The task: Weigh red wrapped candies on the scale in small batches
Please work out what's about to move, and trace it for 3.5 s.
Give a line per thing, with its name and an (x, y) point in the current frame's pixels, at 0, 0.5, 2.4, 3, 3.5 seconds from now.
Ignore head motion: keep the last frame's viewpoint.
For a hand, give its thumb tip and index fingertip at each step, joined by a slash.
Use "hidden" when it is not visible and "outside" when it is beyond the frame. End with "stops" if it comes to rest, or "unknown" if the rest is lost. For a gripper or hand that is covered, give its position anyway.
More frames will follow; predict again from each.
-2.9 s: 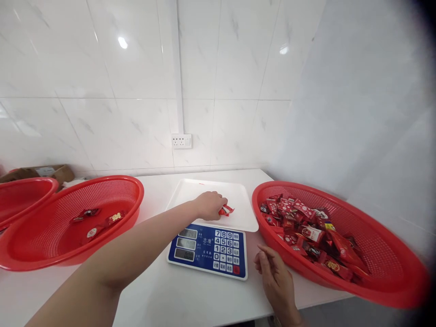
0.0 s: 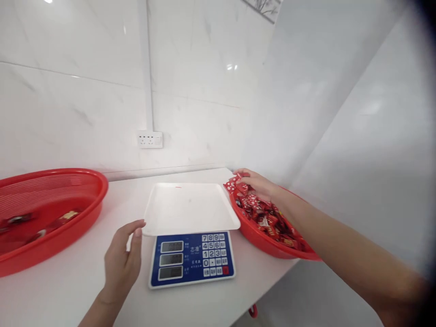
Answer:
red candy with white dots: (232, 183) (189, 197) stops
red candy with gold print: hidden hidden (263, 179) (205, 211) (204, 213)
plain red candy packet: hidden hidden (270, 200) (224, 196) (203, 195)
right hand: (238, 183)/(234, 175) (194, 186)/(193, 179) (259, 191)/(255, 190) (217, 191)/(211, 187) (205, 217)/(202, 213)

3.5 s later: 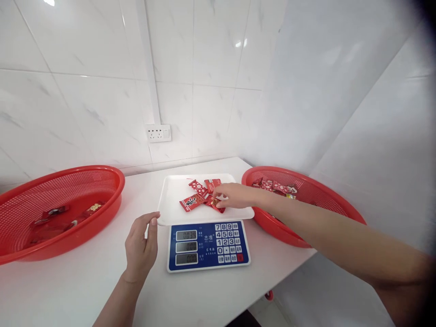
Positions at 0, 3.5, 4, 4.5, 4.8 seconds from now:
red candy with pale lettering: hidden hidden (273, 188) (215, 201) (220, 202)
right hand: (217, 207)/(214, 203) (282, 204)/(287, 205) (279, 188)/(279, 187) (217, 195)/(210, 185) (209, 195)/(202, 182)

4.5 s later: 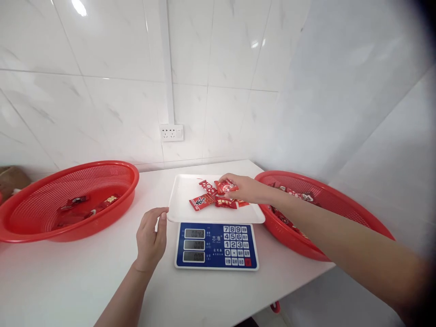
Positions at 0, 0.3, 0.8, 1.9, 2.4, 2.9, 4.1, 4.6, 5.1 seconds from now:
orange-red candy with yellow lettering: (228, 187) (224, 185) (227, 192) (215, 195) stops
white and red candy packet: hidden (220, 196) (228, 206) stops
right hand: (228, 196)/(220, 185) (219, 195)/(213, 182) (220, 185)/(217, 183) (287, 211)/(281, 209) (242, 206)/(233, 200) (234, 205)/(229, 202) (311, 211)/(321, 220) (309, 226)/(301, 221) (301, 214)/(306, 211)

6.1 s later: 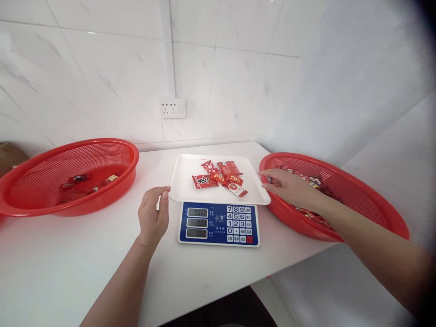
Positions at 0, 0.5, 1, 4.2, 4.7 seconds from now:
red plastic basket: (71, 177) (71, 177) (71, 177) outside outside
left hand: (164, 194)/(170, 189) (164, 194)/(170, 189) (167, 193)/(171, 188) (84, 177)/(65, 161) (214, 187)/(211, 168)
right hand: (263, 182)/(257, 174) (264, 180)/(260, 166) (248, 256)/(250, 231) unknown

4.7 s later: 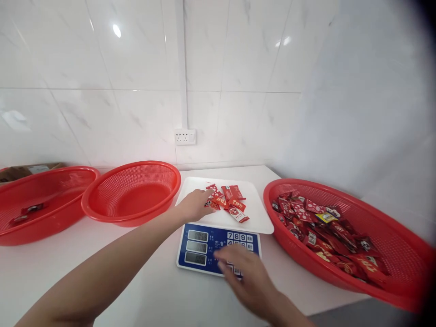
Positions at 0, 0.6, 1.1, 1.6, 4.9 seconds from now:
red candy packet with black lettering: (210, 203) (176, 188) (139, 198) stops
white and red candy packet: (238, 214) (236, 214) (224, 208) (150, 201) (150, 201)
left hand: (215, 211)/(215, 192) (175, 190)/(180, 188) (225, 204)/(226, 195) (194, 194)/(192, 187) unknown
right hand: (222, 263)/(213, 258) (242, 216)/(233, 212) (231, 204)/(226, 200) (239, 209)/(232, 203) (278, 221)/(272, 202)

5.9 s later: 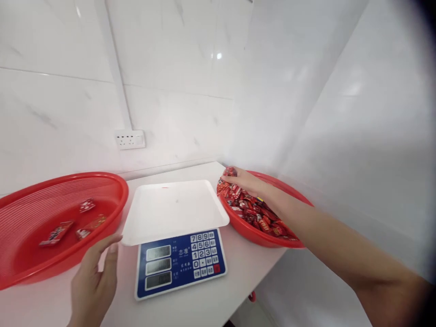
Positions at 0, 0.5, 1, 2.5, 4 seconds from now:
red candy packet with black lettering: (225, 185) (179, 205) stops
red candy with white label: hidden (187, 193) (161, 216) stops
red patterned candy: (230, 173) (185, 180) (185, 177) (197, 213) (197, 213)
right hand: (220, 178)/(223, 176) (176, 189)/(179, 186) (177, 184)/(178, 182) (194, 213)/(181, 201) (248, 195)/(239, 190)

